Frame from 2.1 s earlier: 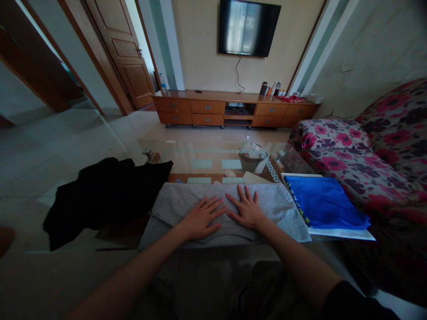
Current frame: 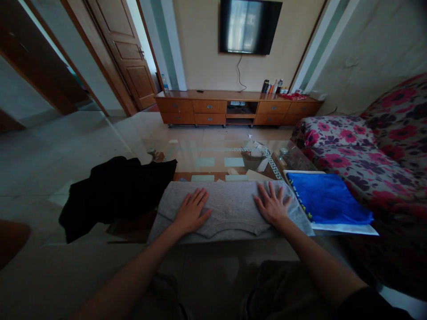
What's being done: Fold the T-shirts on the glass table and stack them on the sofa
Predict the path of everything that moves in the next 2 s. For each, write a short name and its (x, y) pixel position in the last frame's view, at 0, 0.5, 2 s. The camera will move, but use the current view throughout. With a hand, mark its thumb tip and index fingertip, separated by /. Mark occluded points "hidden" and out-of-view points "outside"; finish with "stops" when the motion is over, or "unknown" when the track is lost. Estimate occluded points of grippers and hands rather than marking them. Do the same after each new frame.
left hand: (208, 210)/(208, 193) (215, 215)/(218, 198) (178, 196)/(168, 191)
right hand: (258, 197)/(263, 185) (244, 203)/(246, 189) unknown

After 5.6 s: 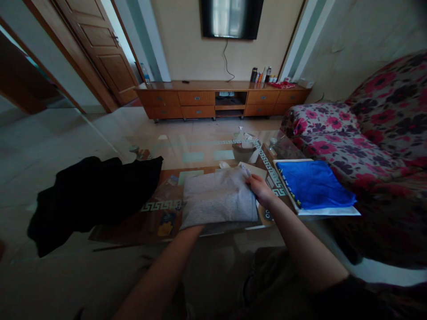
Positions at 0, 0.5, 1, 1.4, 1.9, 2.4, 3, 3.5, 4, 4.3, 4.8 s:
grey T-shirt: (220, 197) (219, 199) (220, 201) (219, 200) (218, 202) (219, 203) (220, 214) (211, 172) (215, 197) stops
right hand: (243, 179)/(243, 181) (248, 185)/(249, 184) (248, 186)/(251, 187) (246, 183)/(249, 184) (238, 181)/(239, 169) (234, 184)/(238, 172) (237, 185)/(236, 187) (254, 188)/(252, 182) (241, 193)/(237, 191) (224, 198)/(225, 183) (218, 208)/(217, 192)

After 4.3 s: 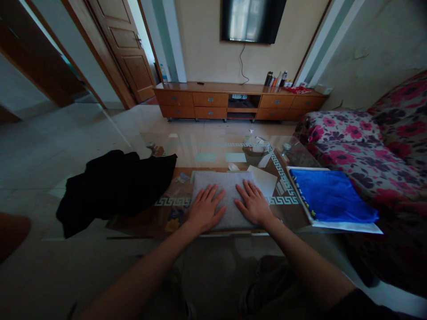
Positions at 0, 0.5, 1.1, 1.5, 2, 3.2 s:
grey T-shirt: (228, 199) (225, 197) (225, 210) (226, 210) (228, 210) (230, 211)
left hand: (224, 208)/(225, 192) (227, 217)/(227, 199) (215, 200)/(214, 182) (213, 200)/(213, 183) (220, 214)/(223, 196) (201, 217)/(202, 212)
right hand: (236, 201)/(237, 187) (230, 210)/(230, 195) (234, 199)/(237, 185) (239, 195)/(244, 183) (237, 203)/(241, 189) (251, 199)/(253, 198)

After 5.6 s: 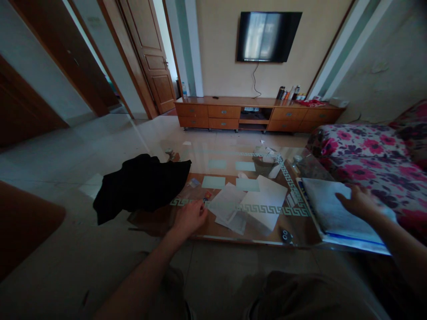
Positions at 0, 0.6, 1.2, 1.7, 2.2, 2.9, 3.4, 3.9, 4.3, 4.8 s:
black T-shirt with patterned chest and pocket: (137, 184) (139, 181) (156, 176) (221, 197) (249, 201) (235, 200) (236, 216) (236, 221) (236, 212) (228, 217)
left hand: (205, 208)/(203, 211) (165, 183)/(154, 173) (165, 171)/(166, 163) (223, 212)/(228, 192) (220, 200)/(223, 197) (220, 207)/(222, 201) (228, 205)/(229, 200) (226, 201)/(227, 204) (217, 193)/(219, 192) (204, 190)/(206, 188)

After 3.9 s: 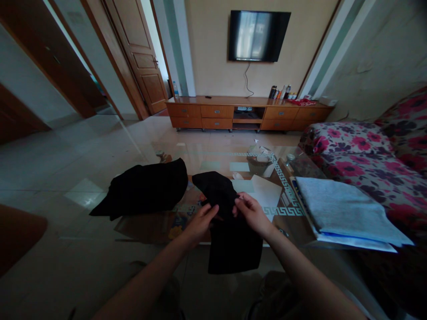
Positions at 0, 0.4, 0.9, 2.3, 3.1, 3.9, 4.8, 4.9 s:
black T-shirt with patterned chest and pocket: (230, 227) (230, 218) (222, 223) (226, 212) (232, 208) (233, 213) (220, 272) (228, 316)
left hand: (219, 206)/(221, 208) (210, 198)/(212, 197) (196, 194)/(198, 193) (197, 199)/(196, 191) (186, 197)/(187, 191) (224, 234)/(226, 215) (199, 256)/(220, 216) (198, 284)/(231, 235)
right hand: (238, 198)/(238, 201) (280, 178)/(281, 181) (265, 186)/(278, 177) (266, 183)/(272, 174) (273, 183)/(276, 175) (251, 214)/(262, 235) (251, 291)/(229, 303) (251, 318)/outside

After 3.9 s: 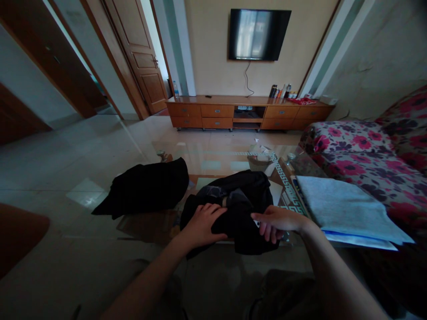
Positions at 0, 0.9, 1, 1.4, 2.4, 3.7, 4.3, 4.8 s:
black T-shirt with patterned chest and pocket: (234, 212) (223, 263) (230, 301) outside (222, 272) (222, 267) (237, 234) (232, 192)
left hand: (225, 233)/(227, 214) (201, 253)/(222, 214) (201, 281)/(233, 233) (195, 250)/(198, 234) (128, 201)/(142, 195) (39, 198)/(80, 178) outside (164, 137)/(165, 134)
right hand: (252, 213)/(263, 234) (253, 288)/(231, 299) (253, 313)/outside (328, 318)/(305, 305) (351, 203)/(330, 196) (419, 204)/(418, 189) outside (313, 145)/(314, 139)

